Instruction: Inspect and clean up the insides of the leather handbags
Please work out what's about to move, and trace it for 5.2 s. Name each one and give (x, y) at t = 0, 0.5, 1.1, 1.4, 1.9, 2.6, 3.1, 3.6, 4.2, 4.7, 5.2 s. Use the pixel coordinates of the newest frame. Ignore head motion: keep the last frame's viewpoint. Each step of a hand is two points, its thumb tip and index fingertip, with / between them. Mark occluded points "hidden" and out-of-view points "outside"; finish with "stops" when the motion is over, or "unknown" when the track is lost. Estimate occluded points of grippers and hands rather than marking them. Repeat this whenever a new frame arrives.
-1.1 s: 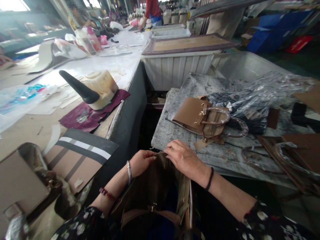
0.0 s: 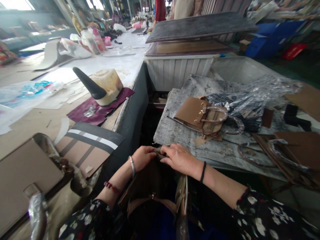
brown leather handbag with olive lining: (155, 192) (153, 192) (168, 183) (169, 182) (173, 178) (175, 174) (171, 178) (173, 172) (174, 168) (173, 168) (168, 167)
left hand: (157, 155)/(160, 156) (160, 155)/(166, 151) (163, 150)/(166, 153) (161, 147)/(165, 149) (167, 144)/(171, 145) (171, 143)/(174, 147) (163, 142)/(166, 144) (164, 140)/(168, 142) (165, 138)/(169, 139) (165, 138)/(169, 140) (160, 140)/(164, 141)
right hand: (163, 159)/(163, 156) (166, 152)/(168, 154) (183, 154)/(183, 146) (183, 153)/(186, 158) (185, 152)/(191, 158) (187, 152)/(193, 158) (181, 155)/(183, 159) (182, 149)/(177, 149) (176, 144)/(182, 149) (171, 142)/(174, 147) (167, 141)/(169, 144)

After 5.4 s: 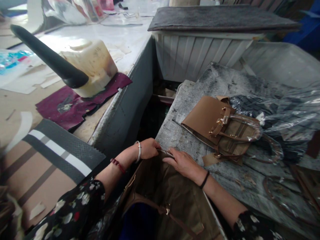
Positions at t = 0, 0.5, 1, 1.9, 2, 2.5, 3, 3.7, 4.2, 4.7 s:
brown leather handbag with olive lining: (165, 203) (164, 193) (165, 193) (164, 195) (163, 194) (162, 193) (170, 193) (144, 206) (148, 207) (155, 172)
left hand: (157, 155)/(162, 158) (156, 154)/(162, 155) (157, 155)/(164, 154) (164, 160)/(166, 157) (163, 159)/(165, 157) (163, 154)/(165, 155) (156, 199)/(159, 158) (145, 158)/(148, 159) (165, 152)/(165, 145) (180, 172)/(179, 167)
right hand: (164, 159)/(167, 158) (170, 155)/(170, 156) (171, 156)/(169, 158) (175, 159)/(173, 161) (175, 159)/(173, 161) (168, 155)/(170, 162) (170, 151)/(171, 158) (178, 178)/(173, 172) (187, 214)/(175, 202) (179, 178)/(173, 174)

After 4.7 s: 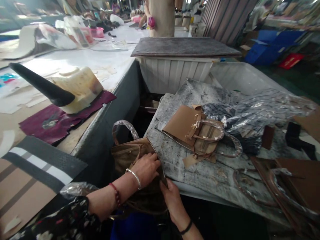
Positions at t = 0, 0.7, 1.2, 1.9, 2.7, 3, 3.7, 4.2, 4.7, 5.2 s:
brown leather handbag with olive lining: (136, 177) (134, 180) (134, 180) (135, 177) (135, 177) (135, 176) (134, 178) (131, 188) (119, 208) outside
left hand: (158, 173)/(158, 169) (155, 183)/(158, 164) (158, 183)/(157, 164) (154, 183)/(158, 163) (153, 180)/(158, 163) (154, 180)/(158, 163) (153, 178)/(158, 165) (143, 182)/(150, 174) (140, 197)/(145, 180) outside
right hand: (158, 180)/(155, 178) (158, 184)/(157, 184) (165, 184)/(164, 186) (162, 185)/(162, 187) (162, 185)/(160, 187) (162, 180)/(162, 186) (162, 184)/(160, 189) (159, 192)/(154, 190) (152, 200)/(148, 202) outside

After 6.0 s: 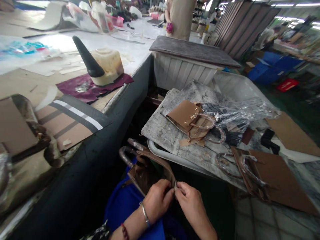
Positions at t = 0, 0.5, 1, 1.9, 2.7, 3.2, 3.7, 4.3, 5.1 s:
brown leather handbag with olive lining: (150, 177) (149, 173) outside (129, 190) (117, 202) (122, 202) (126, 200) (145, 193) (131, 176)
left hand: (172, 189)/(173, 192) (168, 172)/(167, 178) outside (159, 176)/(154, 183) (152, 181)/(145, 194) (151, 183)/(150, 196) unknown
right hand: (176, 187)/(171, 190) (173, 173)/(170, 176) outside (161, 165)/(156, 169) (154, 175)/(149, 181) (157, 174)/(151, 178) (158, 168)/(152, 169) (161, 159)/(155, 164) (154, 146)/(151, 147)

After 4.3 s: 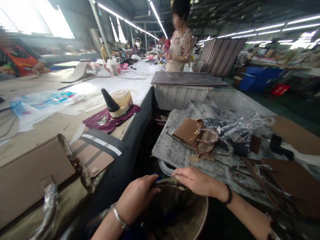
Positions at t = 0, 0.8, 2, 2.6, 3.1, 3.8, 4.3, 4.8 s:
brown leather handbag with olive lining: (167, 212) (151, 197) (145, 191) (144, 190) (146, 190) (144, 193) (141, 197) (144, 195)
left hand: (156, 188)/(159, 177) (153, 184)/(148, 187) (146, 171)/(149, 170) (144, 170)/(148, 166) (145, 168)/(149, 164) (140, 169)/(140, 171) (137, 170)/(138, 170) (145, 168)/(142, 174)
right hand: (176, 176)/(171, 182) (167, 165)/(165, 166) (157, 158)/(151, 151) (151, 157)/(149, 159) (148, 160)/(149, 158) (146, 163)/(146, 159) (142, 164)/(142, 164) (142, 164)/(143, 163)

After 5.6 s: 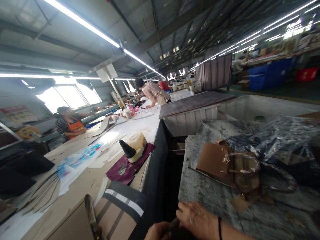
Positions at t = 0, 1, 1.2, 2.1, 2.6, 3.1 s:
brown leather handbag with olive lining: (174, 232) outside outside outside (179, 220) (178, 230)
left hand: (173, 232)/(176, 232) (173, 220)/(175, 220) (173, 217)/(177, 215) (176, 219)/(177, 226) (180, 221)/(181, 223) (180, 213)/(178, 220)
right hand: (180, 222)/(180, 219) (186, 213)/(183, 216) (186, 212)/(183, 216) (183, 215)/(178, 208) (182, 220)/(179, 221) (181, 211)/(180, 218)

